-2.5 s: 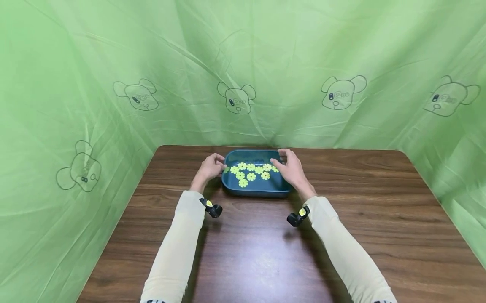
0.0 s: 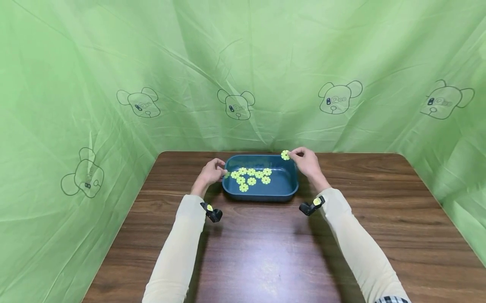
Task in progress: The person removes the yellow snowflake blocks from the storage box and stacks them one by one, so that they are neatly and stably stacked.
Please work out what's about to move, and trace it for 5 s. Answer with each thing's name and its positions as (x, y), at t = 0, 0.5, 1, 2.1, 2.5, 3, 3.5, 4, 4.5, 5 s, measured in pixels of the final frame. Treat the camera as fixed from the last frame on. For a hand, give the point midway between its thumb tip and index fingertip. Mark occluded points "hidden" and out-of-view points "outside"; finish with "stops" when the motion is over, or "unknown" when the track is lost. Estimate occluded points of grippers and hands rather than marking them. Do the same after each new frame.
yellow snowflake block: (286, 155) (302, 159) (308, 169) (313, 179) stops
right hand: (289, 154) (307, 158) (312, 170) (321, 177) (318, 168) (306, 159) (290, 154) (276, 159) (268, 167) (267, 174)

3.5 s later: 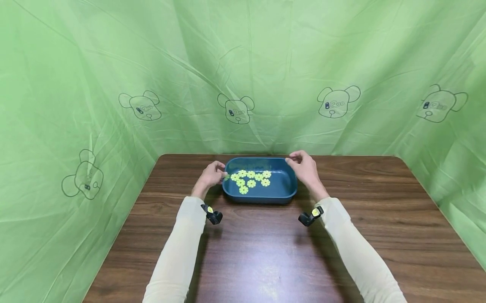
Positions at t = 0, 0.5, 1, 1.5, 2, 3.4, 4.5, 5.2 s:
yellow snowflake block: (266, 183) (266, 183) (266, 183) (266, 183) (265, 183) (272, 166) (304, 164) (313, 177)
right hand: (289, 157) (275, 162) (268, 169) (266, 176) (267, 184) (275, 164) (309, 163) (317, 177)

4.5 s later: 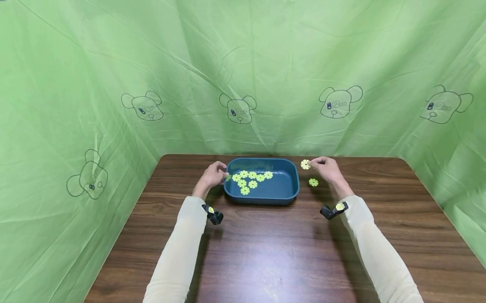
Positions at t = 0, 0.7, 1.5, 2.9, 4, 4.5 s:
yellow snowflake block: (305, 164) (314, 177) (314, 181) stops
right hand: (311, 163) (319, 177) (318, 181) (295, 160) (269, 169) (268, 173)

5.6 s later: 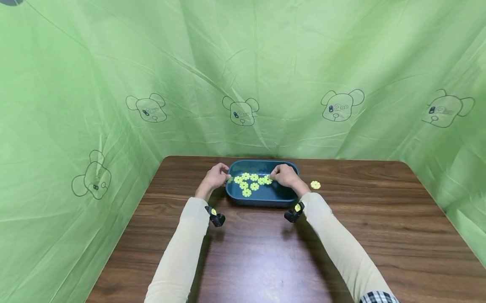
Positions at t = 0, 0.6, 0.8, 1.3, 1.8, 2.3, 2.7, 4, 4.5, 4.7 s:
yellow snowflake block: (268, 179) (272, 171) (276, 168) (290, 164) (304, 168) (315, 178) (316, 183) stops
right hand: (271, 179) (275, 169) (280, 166) (294, 163) (309, 166) (319, 177) (321, 183) (323, 175) (315, 164) (308, 162)

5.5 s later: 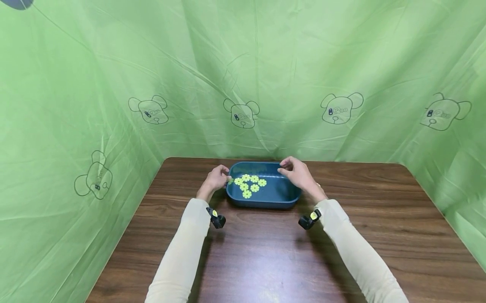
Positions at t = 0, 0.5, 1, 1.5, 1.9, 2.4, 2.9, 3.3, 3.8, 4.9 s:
yellow snowflake block: (262, 183) (262, 183) (262, 183) (262, 183) (262, 183) (263, 184) (266, 179) (269, 175) (280, 170) (302, 173)
right hand: (280, 168) (271, 172) (264, 177) (262, 182) (263, 184) (267, 183) (269, 178) (272, 174) (284, 170) (308, 173)

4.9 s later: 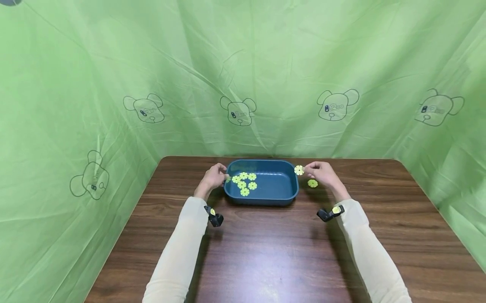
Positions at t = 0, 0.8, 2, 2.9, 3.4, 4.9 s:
yellow snowflake block: (299, 170) (313, 181) stops
right hand: (305, 170) (319, 181) (320, 184) (314, 167) (296, 163) (254, 183)

